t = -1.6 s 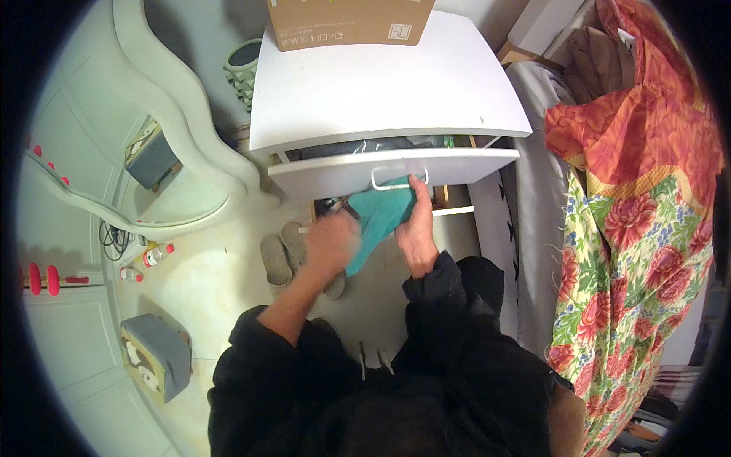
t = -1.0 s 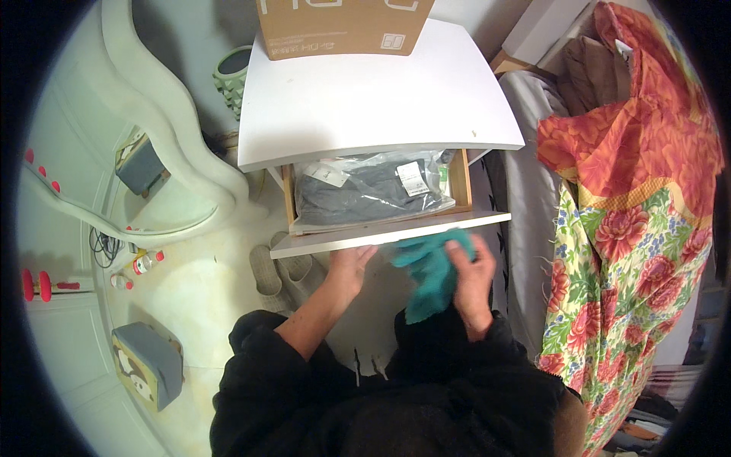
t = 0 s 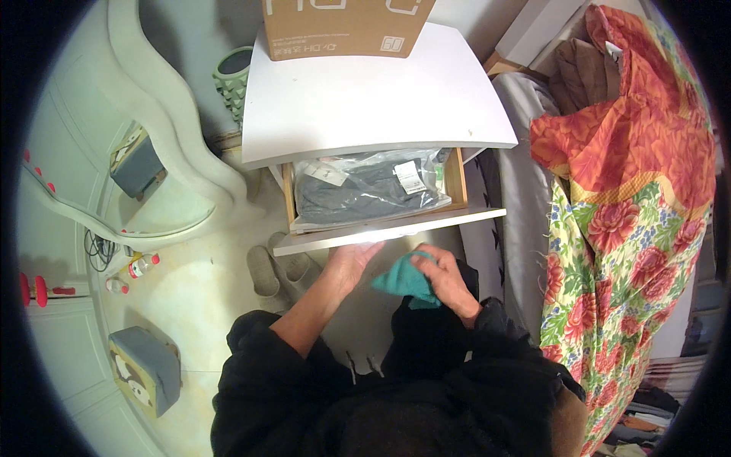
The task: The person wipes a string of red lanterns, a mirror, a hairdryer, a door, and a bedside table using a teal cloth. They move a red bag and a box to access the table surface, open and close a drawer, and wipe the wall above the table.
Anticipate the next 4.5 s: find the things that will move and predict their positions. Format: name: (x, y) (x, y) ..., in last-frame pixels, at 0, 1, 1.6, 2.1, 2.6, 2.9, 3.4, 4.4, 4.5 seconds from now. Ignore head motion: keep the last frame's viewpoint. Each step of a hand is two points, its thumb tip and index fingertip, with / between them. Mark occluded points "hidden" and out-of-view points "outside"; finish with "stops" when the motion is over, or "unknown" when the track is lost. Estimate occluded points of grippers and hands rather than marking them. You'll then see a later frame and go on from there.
teal cloth: (408, 280) (381, 239) (385, 226) (455, 235) (451, 218) (447, 216) (447, 254) (456, 199) (458, 194)
white upper drawer: (389, 232) (385, 166) stops
white lower drawer: hidden (371, 207) (366, 192) stops
left hand: (362, 226)/(369, 222) (342, 217)/(340, 214) (359, 215)/(348, 199) (371, 223)/(370, 216) (410, 225)/(413, 217) (440, 205)/(442, 207) (464, 268)/(466, 270) (462, 198)/(460, 192) (460, 190)/(458, 184)
right hand: (413, 262)/(410, 263) (397, 207)/(390, 202) (392, 207)/(386, 199) (459, 252)/(461, 244) (455, 241)/(455, 225) (455, 293)/(462, 265) (473, 373)/(480, 361) (453, 316)/(460, 301) (452, 317)/(459, 301)

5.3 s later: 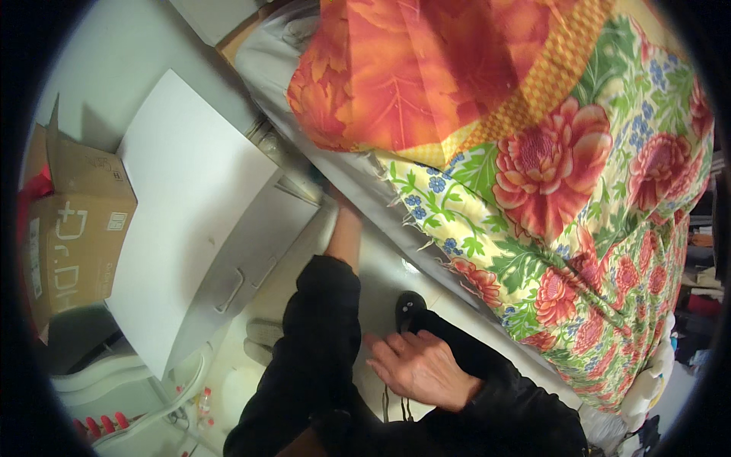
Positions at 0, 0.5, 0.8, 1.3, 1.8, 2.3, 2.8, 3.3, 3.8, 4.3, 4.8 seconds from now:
teal cloth: (316, 176) (413, 277) (410, 354) outside hidden hidden hidden hidden hidden hidden hidden
left hand: (336, 168)/(351, 156) (397, 244)/(406, 245) (372, 321)/(411, 324) outside/(516, 405) unknown
right hand: (376, 364)/(376, 344) (387, 363)/(393, 366) (380, 422)/(376, 419) outside/(550, 445) unknown

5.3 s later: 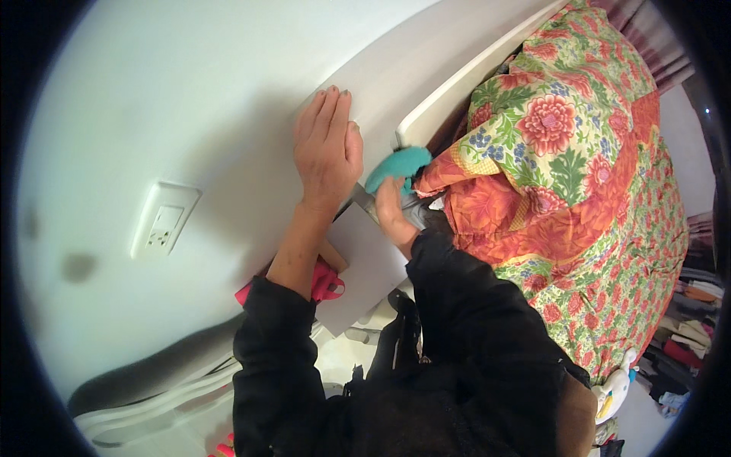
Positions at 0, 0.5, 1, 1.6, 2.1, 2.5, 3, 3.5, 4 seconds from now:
teal cloth: (397, 168) (406, 197) (366, 207) (363, 182) (373, 204) (379, 216) (332, 192) (183, 255) (170, 237)
left hand: (348, 124)/(348, 95) (350, 130)/(351, 106) (334, 221)/(327, 201) (348, 183)/(354, 175) (359, 198)/(372, 196) (355, 184)/(368, 187) (305, 176)/(322, 164) (181, 251)/(169, 240) (192, 226)/(175, 212)
right hand: (375, 172)/(381, 168) (408, 184)/(394, 181) (363, 238)/(363, 223) (390, 119)/(394, 86) (387, 145)/(380, 111) (379, 142)/(377, 106) (399, 122)/(399, 84) (262, 233)/(252, 216) (269, 237)/(248, 208)

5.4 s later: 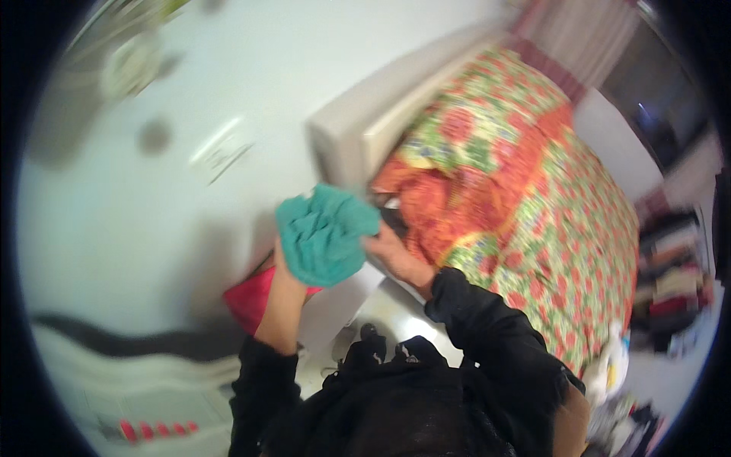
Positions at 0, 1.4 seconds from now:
teal cloth: (326, 233) (542, 409)
left hand: (290, 220)/(312, 208) (542, 378)/(542, 376)
right hand: (357, 238)/(346, 228) (559, 432)/(554, 428)

